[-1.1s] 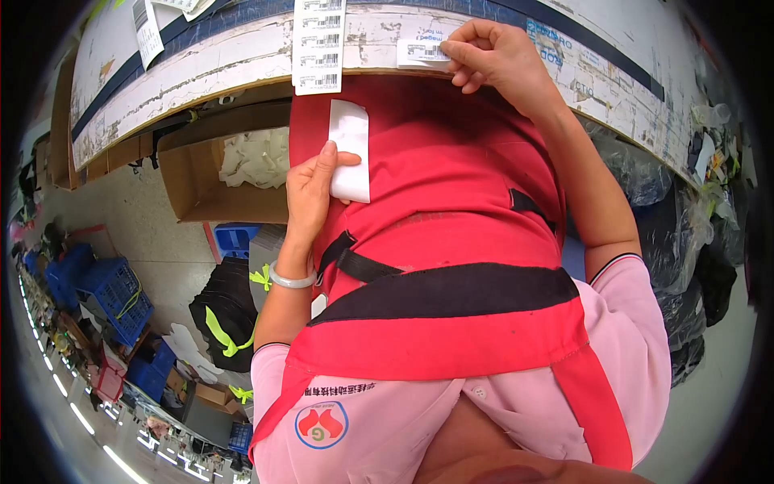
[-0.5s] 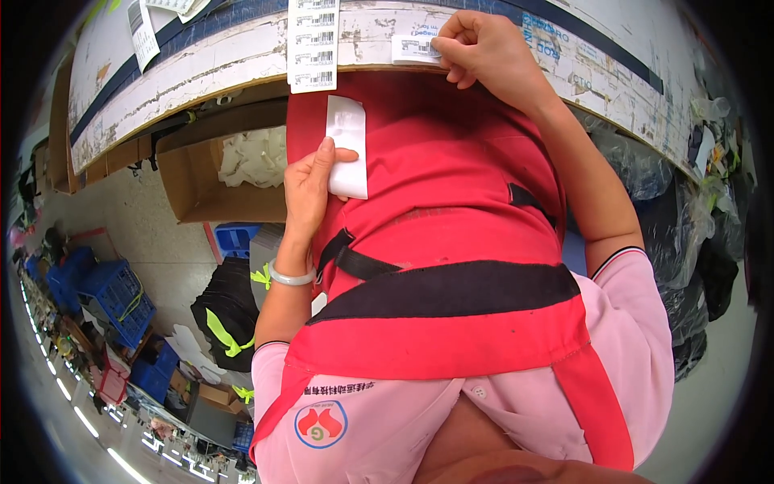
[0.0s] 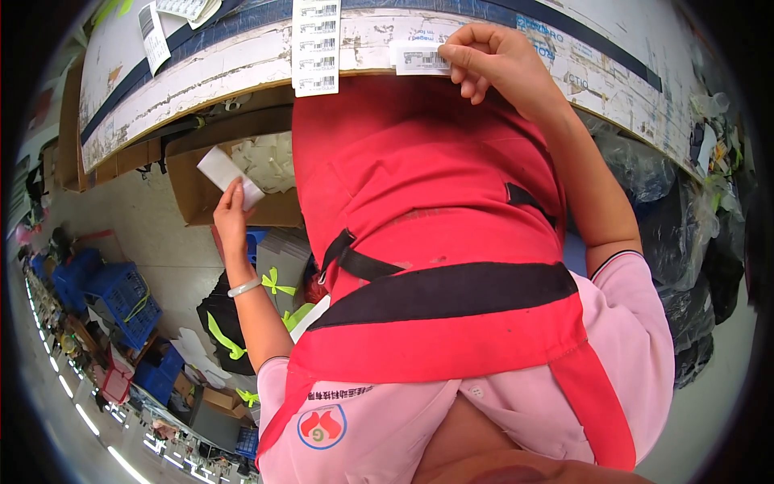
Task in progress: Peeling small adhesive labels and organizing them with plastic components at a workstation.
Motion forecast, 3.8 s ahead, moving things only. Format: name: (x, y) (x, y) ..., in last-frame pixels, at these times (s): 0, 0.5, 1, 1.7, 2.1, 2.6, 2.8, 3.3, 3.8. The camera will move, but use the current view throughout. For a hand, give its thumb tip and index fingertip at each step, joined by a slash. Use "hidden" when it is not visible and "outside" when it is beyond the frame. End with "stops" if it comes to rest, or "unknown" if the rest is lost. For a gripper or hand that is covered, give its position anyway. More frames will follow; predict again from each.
small white barcode tag: (423, 59) (395, 112) (428, 99) outside outside outside stops
strip of barcode labels: (317, 45) (317, 45) (317, 45) (317, 45) (317, 45) (317, 45) (315, 41) (296, 79) (328, 112)
left hand: (239, 188)/(237, 181) (376, 117)/(381, 110) (398, 109)/(403, 115) (408, 133)/(414, 135) (407, 134)/(413, 135) (293, 97)/(310, 112) (310, 88)/(327, 98) (305, 124)/(339, 139) (307, 142)/(340, 123)
right hand: (442, 47)/(443, 56) (424, 89)/(421, 95) (442, 96)/(438, 96) outside (522, 12)/outside (523, 5)/outside (454, 25)/(442, 11) (344, 121)/(328, 112) (361, 139)/(362, 141)

